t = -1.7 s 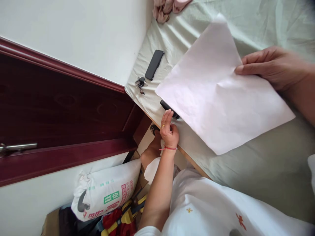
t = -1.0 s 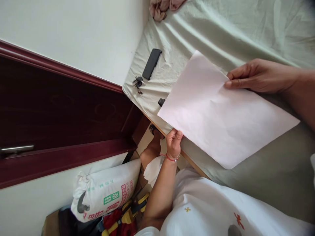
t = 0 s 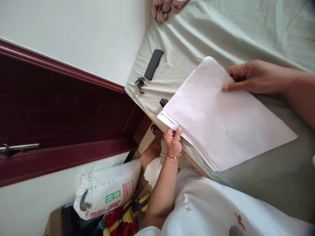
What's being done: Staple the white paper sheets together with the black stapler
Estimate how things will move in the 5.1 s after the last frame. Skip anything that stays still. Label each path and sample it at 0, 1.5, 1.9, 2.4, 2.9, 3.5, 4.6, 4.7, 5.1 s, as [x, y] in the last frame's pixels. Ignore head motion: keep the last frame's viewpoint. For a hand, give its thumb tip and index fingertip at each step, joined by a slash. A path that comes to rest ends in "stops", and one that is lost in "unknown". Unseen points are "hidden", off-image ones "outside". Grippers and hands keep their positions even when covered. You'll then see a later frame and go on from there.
stack of white paper sheets: [220, 118] [224, 119] [223, 120] [220, 119] [220, 119] [221, 119] [223, 125] stops
left hand: [181, 127]/[179, 133] [179, 127]/[179, 129] [179, 128]/[179, 130] [180, 131]/[178, 133] [184, 129]/[181, 126] [185, 129]/[182, 126] [189, 129]/[188, 127] stops
right hand: [223, 89]/[221, 87] [222, 90]/[220, 88] [224, 95]/[214, 88] [224, 95]/[214, 88] [223, 95]/[216, 89] [223, 95]/[216, 90] [223, 100]/[210, 92] stops

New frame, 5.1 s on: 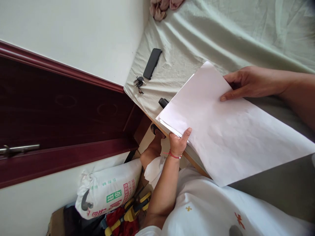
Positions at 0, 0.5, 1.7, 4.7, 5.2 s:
stack of white paper sheets: [222, 125] [214, 124] [172, 94] [226, 147] [240, 131]
left hand: [190, 129]/[189, 129] [186, 128]/[183, 122] [165, 123]/[171, 115] [177, 147]/[179, 154] [178, 120]/[177, 123]
right hand: [221, 101]/[209, 93] [219, 102]/[210, 91] [216, 97]/[206, 69] [229, 114]/[219, 102] [226, 96]/[232, 101]

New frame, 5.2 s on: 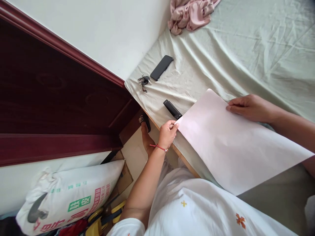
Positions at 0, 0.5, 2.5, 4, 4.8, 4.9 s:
stack of white paper sheets: [234, 139] [231, 137] [232, 134] [226, 129] stops
left hand: [181, 123]/[178, 125] [174, 123]/[170, 118] unknown
right hand: [225, 109]/[228, 113] [228, 106]/[231, 111] [233, 102]/[230, 106] [228, 112]/[225, 109] stops

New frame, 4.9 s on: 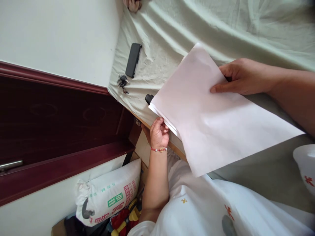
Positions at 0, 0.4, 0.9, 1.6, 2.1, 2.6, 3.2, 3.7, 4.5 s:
stack of white paper sheets: [213, 113] [211, 111] [211, 112] [211, 112] [210, 113] [210, 110] [202, 111] [209, 119] [204, 121]
left hand: [164, 118]/[161, 120] [166, 117]/[158, 121] [167, 118]/[161, 119] [164, 118]/[164, 125] [169, 119]/[164, 117] [169, 121]/[168, 120] [162, 120]/[161, 115] [164, 120]/[167, 119] [172, 121]/[166, 113]
right hand: [211, 91]/[211, 89] [211, 91]/[209, 89] [211, 91]/[210, 89] [210, 91]/[211, 89] [211, 90]/[210, 83] [209, 89]/[212, 87] [210, 91]/[203, 84] [210, 93]/[203, 86] [211, 99]/[202, 93]

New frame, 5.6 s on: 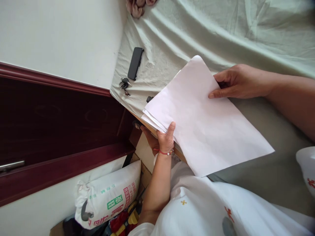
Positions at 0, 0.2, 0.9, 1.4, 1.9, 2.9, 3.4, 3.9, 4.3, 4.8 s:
stack of white paper sheets: [203, 121] [200, 118] [198, 118] [197, 118] [186, 108] [176, 108] [175, 108] [177, 106] [178, 106] [170, 95]
left hand: [174, 122]/[169, 116] [172, 122]/[168, 116] [169, 123]/[164, 115] [167, 123]/[162, 116] [161, 121]/[157, 115] [153, 121]/[152, 117] [154, 121]/[152, 117] [164, 121]/[157, 116] [167, 121]/[164, 122] [166, 120]/[165, 116]
right hand: [210, 98]/[201, 90] [209, 98]/[202, 90] [210, 97]/[208, 94] [209, 93]/[201, 82] [209, 95]/[199, 80] unknown

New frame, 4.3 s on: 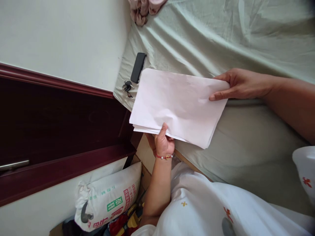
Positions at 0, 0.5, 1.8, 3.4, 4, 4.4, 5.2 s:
stack of white paper sheets: [177, 107] [170, 97] [183, 112] [191, 112] [209, 127] [187, 104] [217, 132]
left hand: [167, 121]/[165, 122] [166, 121]/[165, 117] [152, 127]/[151, 125] unknown
right hand: [211, 100]/[201, 95] [212, 104]/[197, 94] [212, 101]/[205, 95] [215, 103]/[207, 98] [212, 107]/[207, 105] [214, 92]/[206, 96] [211, 97]/[201, 97]

